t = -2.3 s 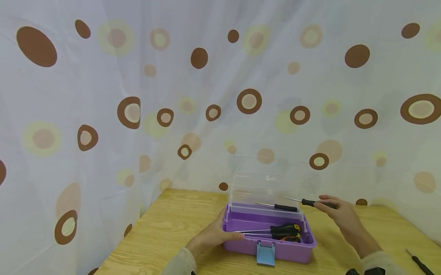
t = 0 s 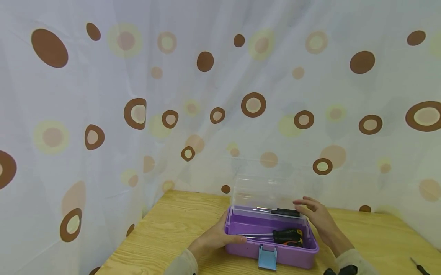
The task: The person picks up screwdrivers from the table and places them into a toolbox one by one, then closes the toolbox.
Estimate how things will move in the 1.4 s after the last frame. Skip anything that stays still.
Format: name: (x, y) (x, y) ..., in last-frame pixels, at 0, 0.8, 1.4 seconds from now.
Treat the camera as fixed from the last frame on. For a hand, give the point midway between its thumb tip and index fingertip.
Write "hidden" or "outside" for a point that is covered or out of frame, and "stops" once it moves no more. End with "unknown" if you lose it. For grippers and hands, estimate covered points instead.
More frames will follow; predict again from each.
right hand: (296, 202) (308, 204) (323, 207)

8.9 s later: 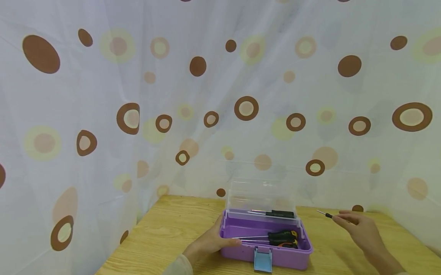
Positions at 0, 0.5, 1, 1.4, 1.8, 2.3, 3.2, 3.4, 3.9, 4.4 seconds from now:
small black screwdriver: (329, 216) (310, 211) (289, 208) (282, 208) (276, 211) stops
left hand: (238, 218) (239, 218) (238, 219) (238, 219) (238, 218) (239, 218) (238, 217) (230, 205) (231, 188) (234, 190)
right hand: (334, 213) (314, 209) (292, 205) (285, 205) (284, 205) (287, 203) (306, 197) (311, 195) (300, 184) (293, 187)

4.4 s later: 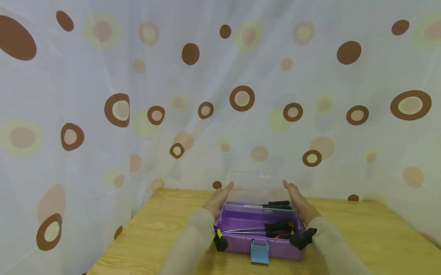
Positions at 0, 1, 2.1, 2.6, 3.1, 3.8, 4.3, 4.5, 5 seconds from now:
right hand: (290, 179) (293, 178) (298, 179) (299, 180) (298, 180) stops

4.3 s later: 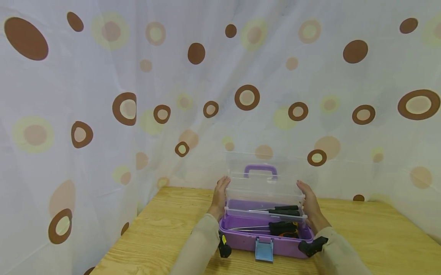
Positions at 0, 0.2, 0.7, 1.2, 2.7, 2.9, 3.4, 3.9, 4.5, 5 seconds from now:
left hand: (233, 176) (234, 176) (234, 178) (234, 179) (230, 180) (231, 182) (233, 185) (230, 189) unknown
right hand: (301, 179) (301, 180) (300, 180) (306, 177) (310, 184) (310, 186) (311, 191) (313, 194) (310, 197) (307, 204)

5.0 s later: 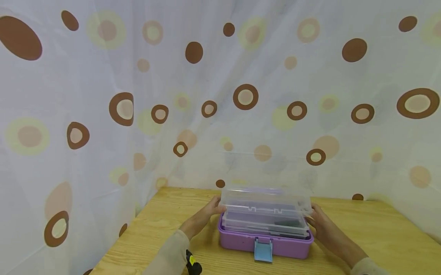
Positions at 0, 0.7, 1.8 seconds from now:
left hand: (233, 199) (232, 206) (232, 211)
right hand: (306, 204) (306, 214) (306, 216)

